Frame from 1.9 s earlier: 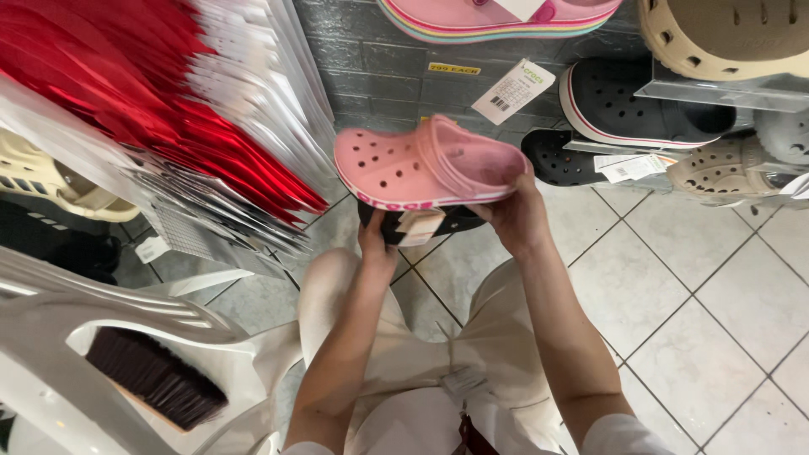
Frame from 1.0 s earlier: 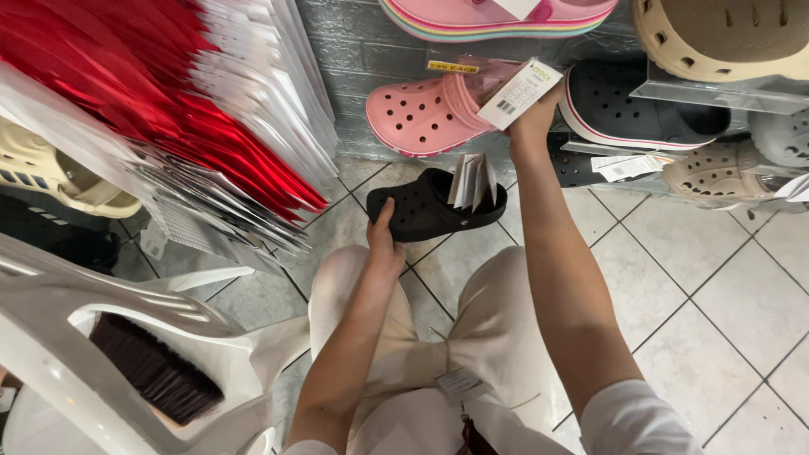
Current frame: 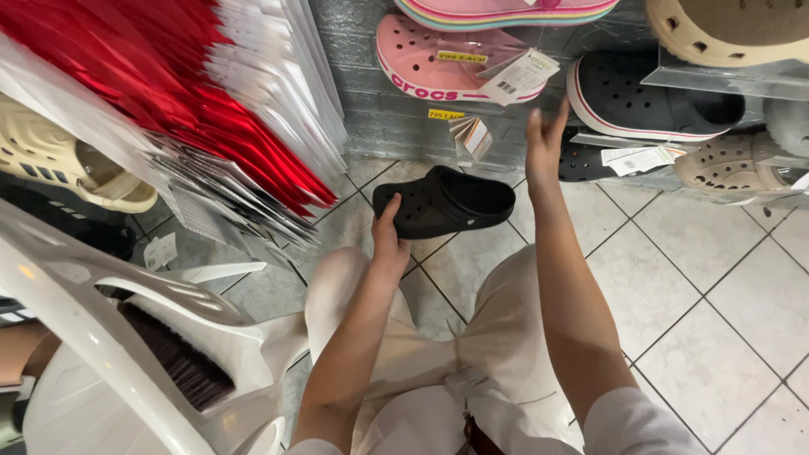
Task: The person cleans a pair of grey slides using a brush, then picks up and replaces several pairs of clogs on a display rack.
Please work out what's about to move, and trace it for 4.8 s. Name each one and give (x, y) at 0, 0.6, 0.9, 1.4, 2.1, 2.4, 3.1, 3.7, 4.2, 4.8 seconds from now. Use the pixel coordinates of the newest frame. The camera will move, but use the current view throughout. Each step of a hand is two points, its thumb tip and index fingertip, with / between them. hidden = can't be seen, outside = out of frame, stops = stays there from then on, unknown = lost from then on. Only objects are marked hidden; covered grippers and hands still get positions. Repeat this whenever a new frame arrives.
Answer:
plain black clog: (444, 203) (460, 167) (461, 139) (458, 121) (469, 122) (468, 121) (474, 119) stops
left hand: (398, 198)/(392, 197) (433, 151)/(400, 158) (440, 138)/(400, 123) (435, 121)/(400, 100) (460, 163)/(436, 149) (463, 142)/(426, 121) (499, 190)/(490, 181) (457, 171)/(456, 171) (490, 159)/(488, 158) (726, 64)/(656, 77)
right hand: (534, 112)/(566, 95) (500, 172)/(515, 148) (496, 152)/(526, 125) (494, 135)/(521, 114) (535, 186)/(541, 134) (547, 170)/(553, 122) (518, 175)/(529, 156) (504, 150)/(501, 152) (551, 106)/(538, 120) outside/(701, 30)

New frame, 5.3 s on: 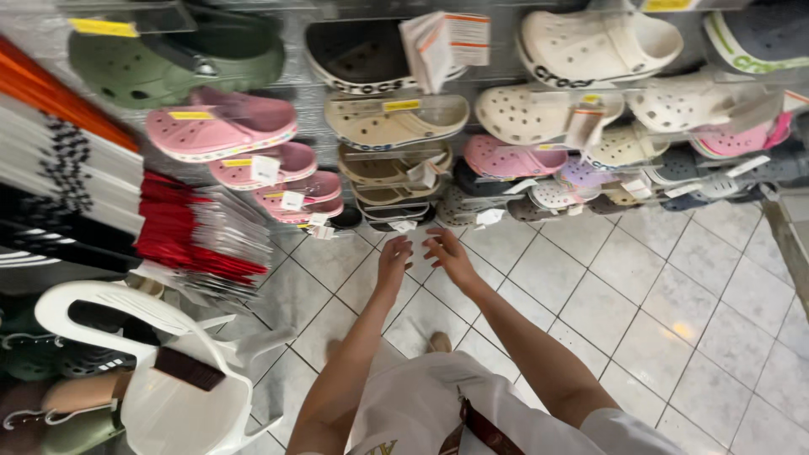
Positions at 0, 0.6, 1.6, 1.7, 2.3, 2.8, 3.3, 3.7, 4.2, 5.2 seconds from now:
pink clog with patterned sole: (514, 157) (514, 157) (514, 157) (514, 157) (514, 157) (514, 157) (514, 157) (514, 157) (510, 167) (460, 255)
left hand: (412, 247)/(407, 239) (463, 226)/(455, 210) (580, 203)/(575, 199) (579, 207)/(573, 202) (546, 228)/(534, 223) (541, 239)/(528, 234) (546, 233)/(536, 230) (544, 238)/(534, 234) (526, 260)/(516, 255) (443, 308)/(417, 303)
right hand: (427, 244)/(426, 236) (509, 209)/(506, 201) (635, 185)/(616, 184) (634, 184)/(615, 184) (590, 195)/(573, 197) (575, 204)/(559, 206) (585, 202)/(569, 205) (571, 179)/(580, 166) (557, 169)/(557, 162) (508, 253)/(502, 243)

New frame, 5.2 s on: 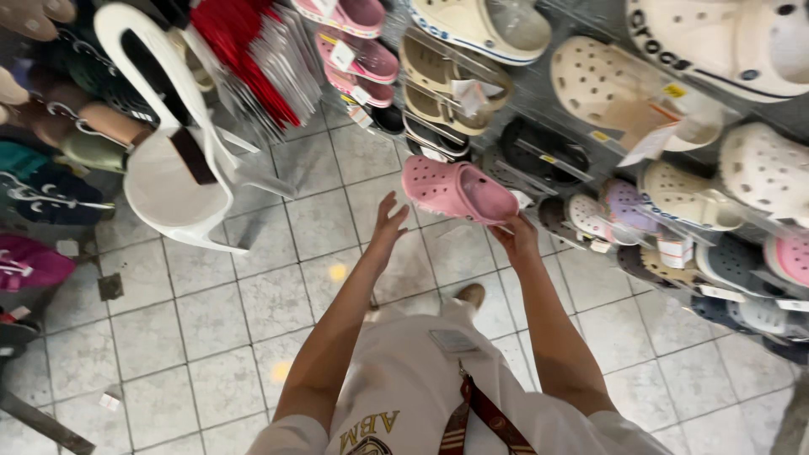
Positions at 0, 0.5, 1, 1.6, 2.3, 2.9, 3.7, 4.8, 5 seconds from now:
plain black clog: (375, 115) (375, 115) (375, 115) (375, 115) (375, 115) (376, 123) (369, 179) (367, 179) (361, 176)
pink clog with patterned sole: (460, 191) (349, 181) (333, 153) (290, 116) (331, 140) (344, 155) (351, 155) (369, 121) (375, 117)
left hand: (407, 212)/(393, 201) (297, 177)/(291, 177) (295, 140)/(300, 148) (252, 102)/(262, 110) (301, 131)/(309, 136) (315, 146)/(322, 154) (327, 142)/(331, 149) (348, 111)/(336, 114) (342, 117)/(343, 125)
right hand: (502, 213)/(506, 205) (398, 200)/(408, 191) (386, 168)/(394, 161) (346, 129)/(350, 129) (384, 140)/(383, 152) (389, 135)/(399, 144) (395, 180)/(393, 184) (395, 190)/(393, 193) (391, 184)/(390, 187)

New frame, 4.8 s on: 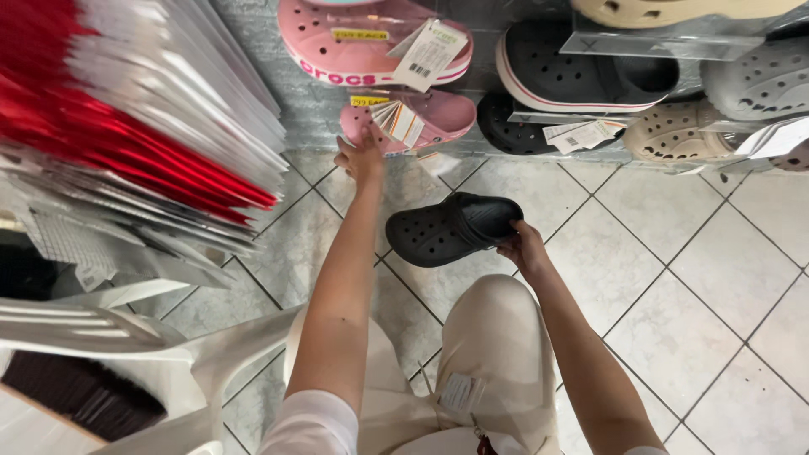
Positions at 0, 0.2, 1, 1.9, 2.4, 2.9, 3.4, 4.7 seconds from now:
plain black clog: (454, 229) (442, 229) (437, 191) hidden hidden hidden outside outside
pink clog with patterned sole: (408, 121) (418, 105) stops
left hand: (367, 117)/(339, 138) (359, 135)/(356, 155) (361, 156)/(384, 183) unknown
right hand: (509, 223)/(502, 230) (497, 215)/(492, 222) (500, 184)/(493, 188) unknown

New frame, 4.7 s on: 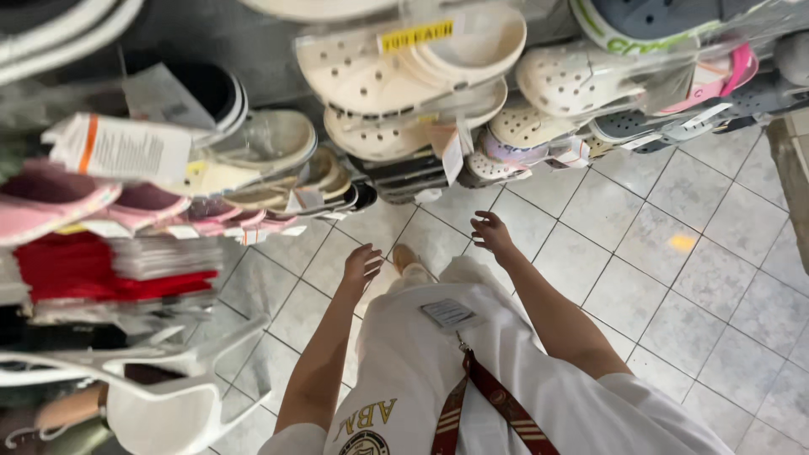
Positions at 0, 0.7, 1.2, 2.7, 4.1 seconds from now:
left hand: (374, 243)/(374, 242) (442, 363)/(440, 344) outside/(455, 447) outside outside
right hand: (465, 219)/(473, 212) (525, 337)/(517, 319) (536, 454)/(527, 428) outside outside

